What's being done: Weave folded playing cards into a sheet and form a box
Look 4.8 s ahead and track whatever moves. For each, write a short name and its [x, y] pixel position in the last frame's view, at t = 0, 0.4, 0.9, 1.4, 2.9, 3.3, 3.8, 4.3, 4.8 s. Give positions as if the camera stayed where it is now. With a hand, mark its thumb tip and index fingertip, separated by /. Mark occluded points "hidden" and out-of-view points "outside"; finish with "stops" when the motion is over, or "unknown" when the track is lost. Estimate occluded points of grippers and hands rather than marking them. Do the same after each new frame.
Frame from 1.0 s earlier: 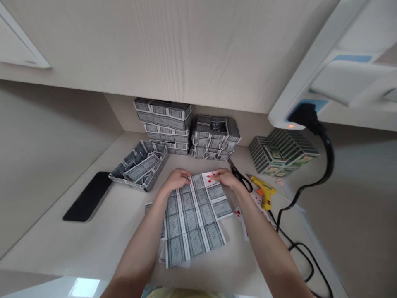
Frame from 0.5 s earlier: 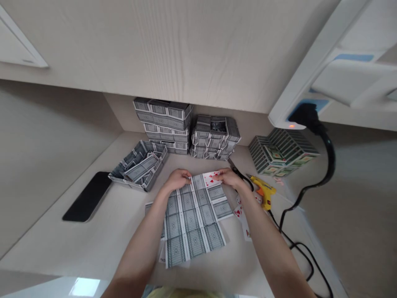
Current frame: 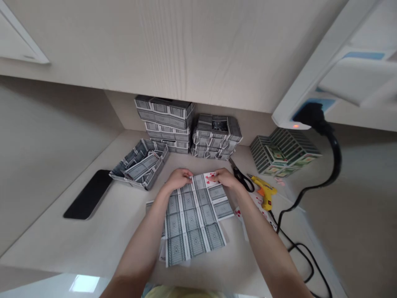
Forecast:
red hearts playing card: [212, 178] [210, 178] [209, 177] [200, 178] [200, 177] [201, 177] [201, 179] [199, 178] [195, 175]
left hand: [191, 183]/[193, 179] [196, 180]/[196, 179] [198, 182]/[194, 178] [196, 179]/[195, 178] [200, 178]/[197, 178] [200, 179]/[198, 178] [200, 178]/[198, 178] [198, 176]/[196, 177] [187, 182]/[191, 170]
right hand: [207, 180]/[210, 181] [206, 181]/[209, 182] [205, 178]/[210, 178] [195, 193]/[203, 177] [203, 182]/[205, 179] [204, 185]/[205, 182] [204, 189]/[205, 185] [210, 190]/[216, 181] [212, 178]/[207, 173]

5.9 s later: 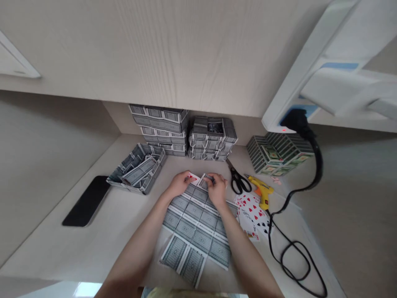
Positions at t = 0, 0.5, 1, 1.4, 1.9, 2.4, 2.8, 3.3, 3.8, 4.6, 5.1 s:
red hearts playing card: [194, 178] [195, 179] [195, 178] [197, 180] [200, 179] [198, 179] [200, 180] hidden hidden [198, 183] [200, 184]
right hand: [207, 178]/[207, 177] [208, 178]/[206, 178] [207, 178]/[206, 178] [207, 178]/[205, 178] [207, 180]/[204, 180] [209, 179]/[205, 180] [210, 180]/[205, 180] [211, 181]/[204, 181] [210, 182]/[204, 182] [204, 182]/[201, 183] [208, 184]/[204, 185]

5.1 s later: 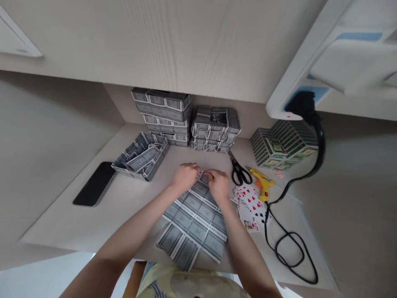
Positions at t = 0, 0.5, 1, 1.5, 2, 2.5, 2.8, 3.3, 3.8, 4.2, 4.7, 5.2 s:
woven sheet of grey-backed playing cards: [195, 216] [195, 217] [196, 216] [195, 215] [196, 217] [196, 218] [196, 217] [197, 216] [197, 216] [201, 207] [201, 207] [202, 204]
joker playing card: [163, 239] [163, 239] [163, 239] [163, 239] [163, 239] [163, 239] [163, 239] [163, 239] [163, 239] [163, 239] [163, 239] [169, 245]
left hand: [196, 175]/[198, 175] [196, 174]/[197, 176] [197, 174]/[200, 169] [192, 174]/[195, 175] [193, 179]/[199, 177] [195, 178]/[195, 177] [194, 177]/[198, 178] [192, 178]/[196, 177] [193, 189]/[204, 175] [188, 183]/[188, 163] [197, 169]/[202, 170] [161, 235]/[167, 211]
right hand: [208, 174]/[204, 174] [208, 174]/[204, 175] [206, 174]/[204, 175] [205, 175]/[201, 175] [208, 175]/[202, 175] [206, 177]/[200, 176] [204, 177]/[199, 177] [207, 179]/[205, 179] [204, 177]/[203, 176] [219, 177]/[220, 165] [210, 174]/[208, 175] [215, 174]/[216, 165]

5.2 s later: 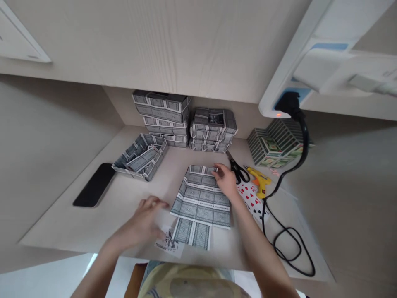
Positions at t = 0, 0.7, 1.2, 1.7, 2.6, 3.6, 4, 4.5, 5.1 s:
woven sheet of grey-backed playing cards: [202, 203] [202, 202] [203, 202] [195, 203] [192, 207] [193, 207] stops
joker playing card: [170, 241] [163, 183] [230, 169] [224, 171] [214, 173] [210, 174] [209, 173] [202, 175] [203, 175]
left hand: [162, 234]/[167, 210] [153, 181]/[156, 179] [211, 173]/[212, 163] [201, 173]/[201, 172] [199, 174]/[197, 175] [201, 175]/[200, 174] [202, 175]/[200, 174] [200, 177]/[201, 175] [204, 177]/[202, 176]
right hand: [214, 173]/[214, 165] [224, 170]/[224, 164] [231, 170]/[230, 168] [227, 175]/[225, 174] [217, 173]/[213, 173] [210, 175]/[208, 175] [210, 176]/[208, 175] [203, 186]/[199, 176] [208, 181]/[204, 184]

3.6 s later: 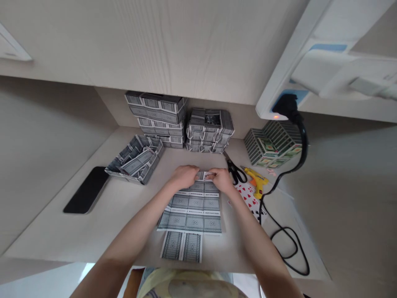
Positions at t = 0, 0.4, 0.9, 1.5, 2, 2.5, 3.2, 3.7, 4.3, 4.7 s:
woven sheet of grey-backed playing cards: [190, 210] [191, 210] [191, 212] [191, 213] [192, 213] [192, 213] [191, 213] [192, 213] [192, 213] [203, 216]
joker playing card: [207, 175] [206, 175] [200, 177] [201, 177] [202, 176] [202, 176] [203, 176] [202, 176] [201, 176] [190, 176]
left hand: [198, 177]/[197, 176] [199, 176]/[198, 176] [197, 179]/[198, 177] [201, 179]/[199, 178] [199, 180]/[201, 179] [198, 180]/[200, 178] [198, 179]/[200, 179] [198, 180]/[200, 180] [197, 179]/[198, 177] [186, 182]/[199, 170]
right hand: [208, 176]/[205, 176] [207, 178]/[205, 176] [200, 188]/[196, 178] [206, 182]/[202, 186] [206, 179]/[203, 180] [205, 178]/[203, 177] [205, 179]/[203, 179] [204, 181]/[203, 180] [206, 181]/[208, 176] [207, 180]/[206, 180]

